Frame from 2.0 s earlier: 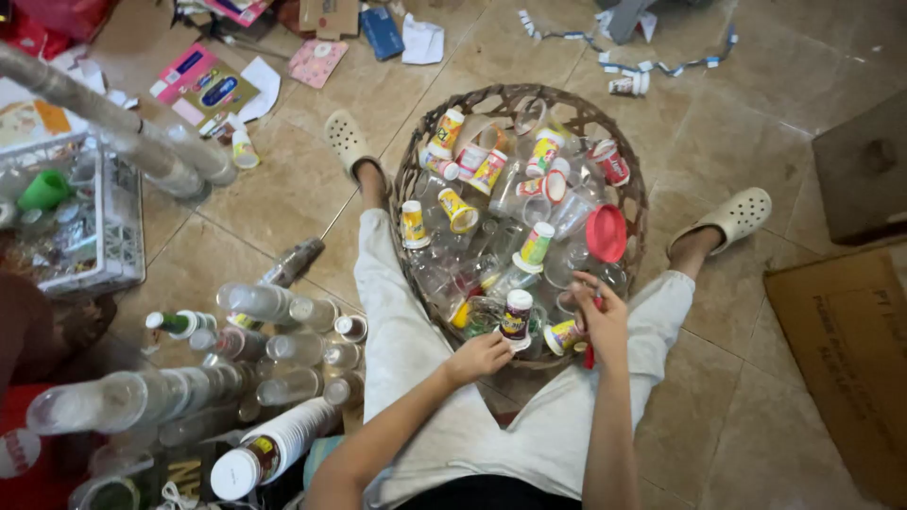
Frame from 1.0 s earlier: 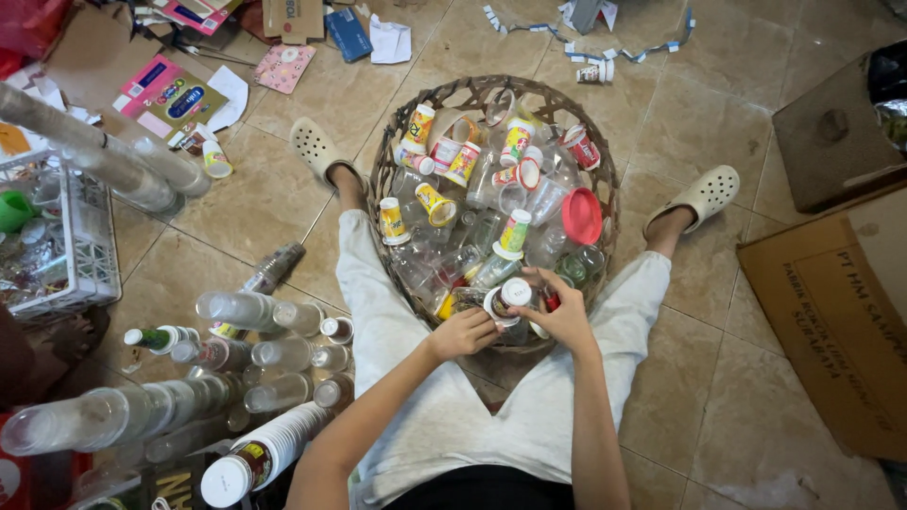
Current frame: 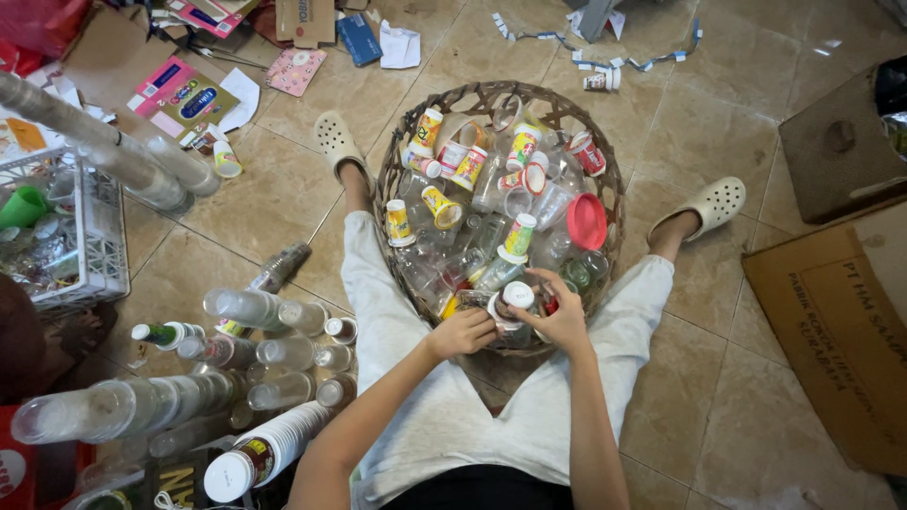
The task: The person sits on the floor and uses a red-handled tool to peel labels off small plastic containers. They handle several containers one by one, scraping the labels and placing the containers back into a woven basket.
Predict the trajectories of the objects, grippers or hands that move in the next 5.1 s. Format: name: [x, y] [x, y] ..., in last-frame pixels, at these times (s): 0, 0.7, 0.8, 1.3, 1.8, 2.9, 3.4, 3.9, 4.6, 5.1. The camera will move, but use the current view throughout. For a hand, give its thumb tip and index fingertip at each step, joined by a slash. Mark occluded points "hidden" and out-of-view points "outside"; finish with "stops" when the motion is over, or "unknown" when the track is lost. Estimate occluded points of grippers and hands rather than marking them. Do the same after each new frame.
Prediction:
purple-labeled white plastic cup: [514, 303] [515, 306] [515, 306] [516, 308] [520, 309] [505, 263] [541, 277] [550, 270] [506, 246] [497, 259]
red-handled knife: [548, 302] [549, 304] [548, 303] [547, 304] [553, 303] [569, 303] [597, 322] [605, 316] [587, 342] [564, 329]
left hand: [503, 331]/[496, 332] [499, 335]/[491, 336] [500, 336]/[492, 336] [503, 331]/[493, 337] [506, 337]/[500, 339] [506, 300]/[494, 297] [464, 236]/[462, 244] [496, 267]/[499, 245] [495, 256]/[511, 243] [469, 239]/[517, 239]
right hand: [510, 311]/[528, 271] [510, 313]/[526, 270] [508, 313]/[523, 273] [507, 314]/[522, 272] [514, 310]/[529, 268] [535, 300]/[545, 272] [574, 286]/[584, 283] [581, 282]/[594, 279] [597, 305]/[598, 275] [540, 325]/[545, 297]

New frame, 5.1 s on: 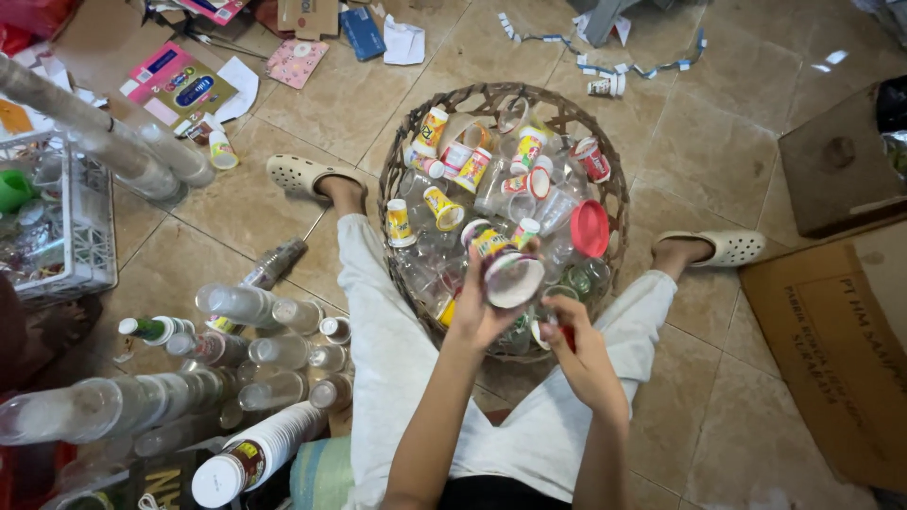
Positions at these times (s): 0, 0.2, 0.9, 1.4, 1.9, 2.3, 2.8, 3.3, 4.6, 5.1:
purple-labeled white plastic cup: [500, 261] [503, 255] [480, 273] [475, 285] [480, 287] [490, 289] [501, 291] [486, 268] [481, 291] [489, 288]
red-handled knife: [565, 333] [574, 337] [556, 350] [552, 347] [560, 335] [568, 338] [575, 335] [559, 346] [553, 347] [565, 333]
left hand: [473, 240]/[521, 241] [470, 244]/[520, 240] [457, 269]/[480, 231] [460, 273]/[465, 250] [468, 265]/[475, 261] [485, 268]/[481, 258] [494, 268]/[504, 270] [465, 251]/[497, 238] [472, 276]/[466, 261] [480, 263]/[487, 265]
right hand: [541, 328]/[546, 300] [547, 330]/[554, 302] [529, 351]/[523, 328] [524, 345]/[526, 345] [527, 333]/[531, 335] [536, 323]/[540, 329] [541, 324]/[547, 328] [523, 344]/[530, 338] [522, 339]/[529, 344] [529, 323]/[532, 327]

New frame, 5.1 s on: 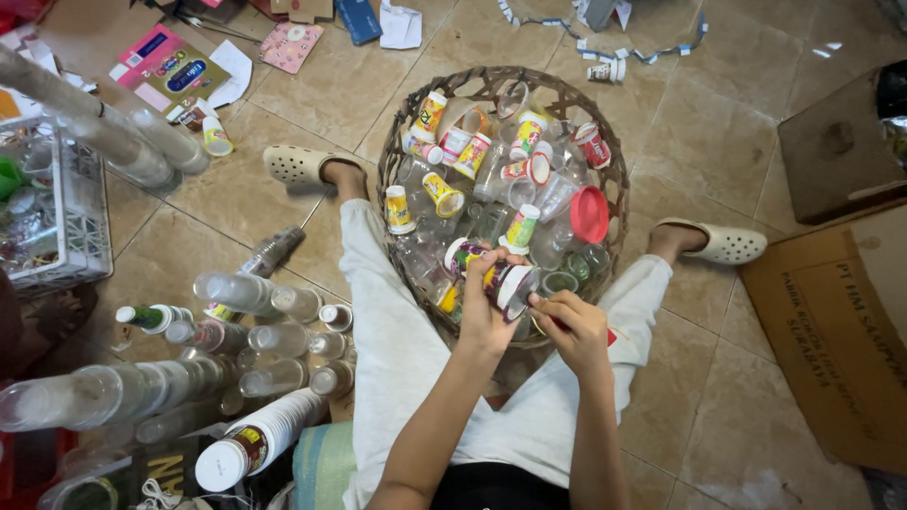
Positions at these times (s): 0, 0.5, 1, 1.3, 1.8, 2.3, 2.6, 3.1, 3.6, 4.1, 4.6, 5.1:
purple-labeled white plastic cup: [490, 273] [493, 260] [466, 274] [462, 273] [464, 275] [483, 282] [485, 282] [497, 281] [503, 280] [468, 270] [452, 266] [482, 283]
red-handled knife: [567, 317] [558, 316] [531, 333] [531, 334] [532, 324] [555, 328] [557, 327] [579, 316] [576, 322] [557, 317] [533, 308] [543, 305]
left hand: [481, 248]/[488, 250] [479, 253]/[485, 230] [453, 237]/[479, 226] [454, 259]/[452, 246] [459, 262]/[452, 248] [492, 268]/[480, 253] [486, 260]/[490, 253] [500, 261]/[495, 260] [504, 257]/[509, 260] [461, 246]/[468, 249] [471, 248]/[444, 241] [517, 299]/[455, 253]
right hand: [531, 308]/[534, 312] [537, 307]/[531, 299] [503, 335]/[502, 326] [499, 328]/[499, 327] [503, 323]/[511, 293] [529, 317]/[533, 321] [530, 320]/[534, 320] [544, 298]/[545, 296] [545, 306]/[546, 307] [534, 313]/[531, 300] [512, 314]/[521, 304] [524, 299]/[531, 278]

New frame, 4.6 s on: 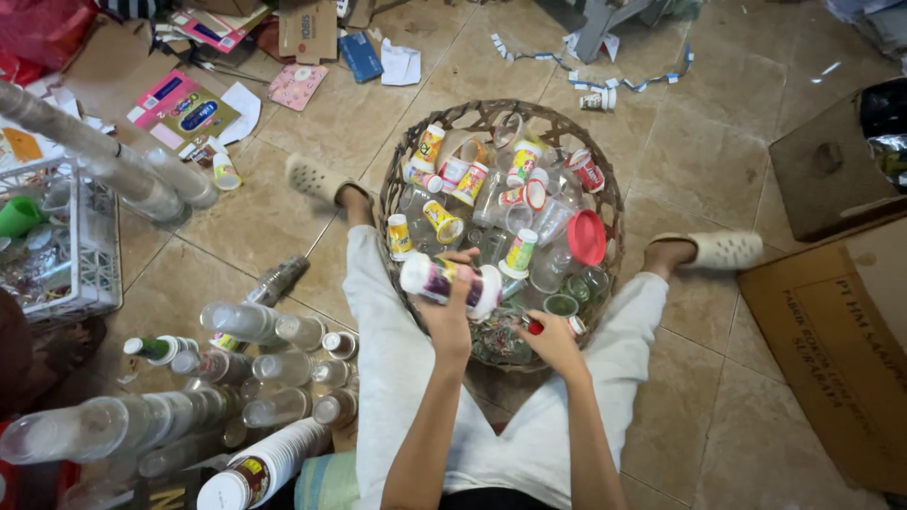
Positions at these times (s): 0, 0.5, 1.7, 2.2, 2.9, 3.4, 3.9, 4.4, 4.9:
purple-labeled white plastic cup: [451, 285] [480, 301] [483, 351] [477, 344] [488, 349] [482, 326] [482, 330] [487, 330] [491, 339]
red-handled knife: [534, 326] [543, 322] [566, 377] [566, 379] [572, 377] [563, 378] [555, 362] [567, 365] [573, 371]
left hand: [469, 267]/[443, 261] [514, 316]/[454, 272] [513, 358]/[456, 321] [501, 349]/[454, 305] [510, 371]/[473, 314] [465, 352]/[433, 274] [509, 312]/[460, 294] [506, 313]/[464, 291] [517, 329]/[473, 304]
right hand: [513, 332]/[522, 323] [524, 318]/[530, 296] [541, 376]/[541, 371] [540, 381]/[541, 371] [556, 377]/[568, 373] [539, 378]/[558, 388] [534, 354]/[543, 372] [544, 358]/[556, 375] [549, 365]/[558, 379]

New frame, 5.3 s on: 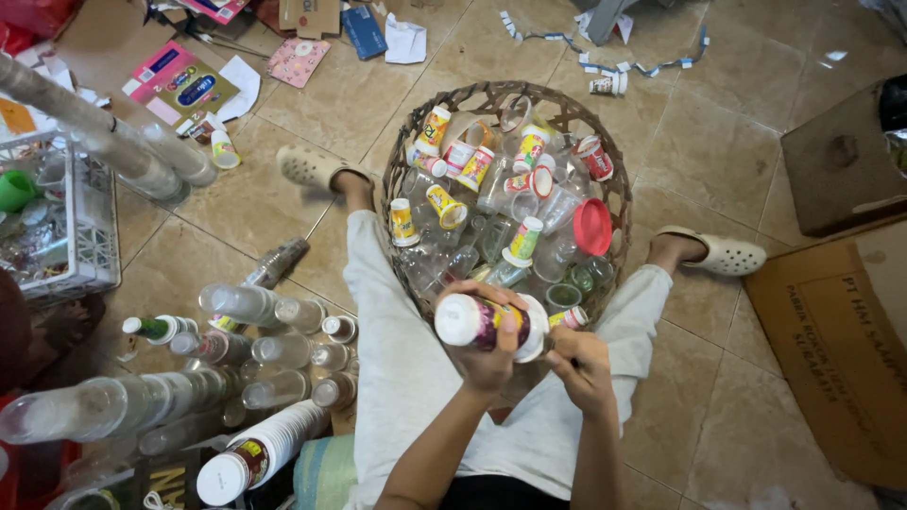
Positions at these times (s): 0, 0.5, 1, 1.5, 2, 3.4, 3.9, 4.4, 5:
left hand: [513, 316]/[475, 286] [510, 311]/[472, 282] [526, 333]/[495, 292] [543, 322]/[471, 264] [516, 296]/[432, 268] [539, 335]/[486, 292] [525, 334]/[470, 287] [505, 302]/[451, 277] [516, 308]/[466, 277]
right hand: [550, 350]/[558, 369] [547, 342]/[555, 359] [556, 350]/[563, 367] [551, 346]/[556, 361] [538, 348]/[547, 362] [561, 350]/[564, 366] [550, 350]/[557, 360] [533, 342]/[544, 357] [541, 334]/[548, 348]

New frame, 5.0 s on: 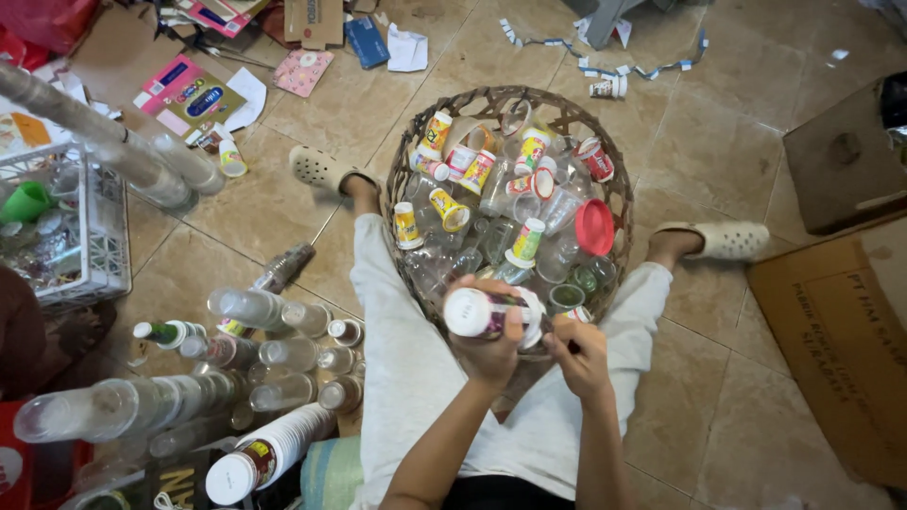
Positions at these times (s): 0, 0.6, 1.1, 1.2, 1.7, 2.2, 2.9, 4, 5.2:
purple-labeled white plastic cup: [492, 315] [495, 314] [492, 282] [488, 287] [478, 297] [493, 306] [493, 311] [485, 297] [495, 277]
left hand: [518, 307]/[468, 277] [528, 321]/[490, 273] [489, 293]/[476, 250] [470, 294]/[466, 253] [500, 285]/[451, 258] [519, 306]/[478, 263] [524, 325]/[478, 267] [508, 297]/[470, 258] [529, 292]/[491, 256]

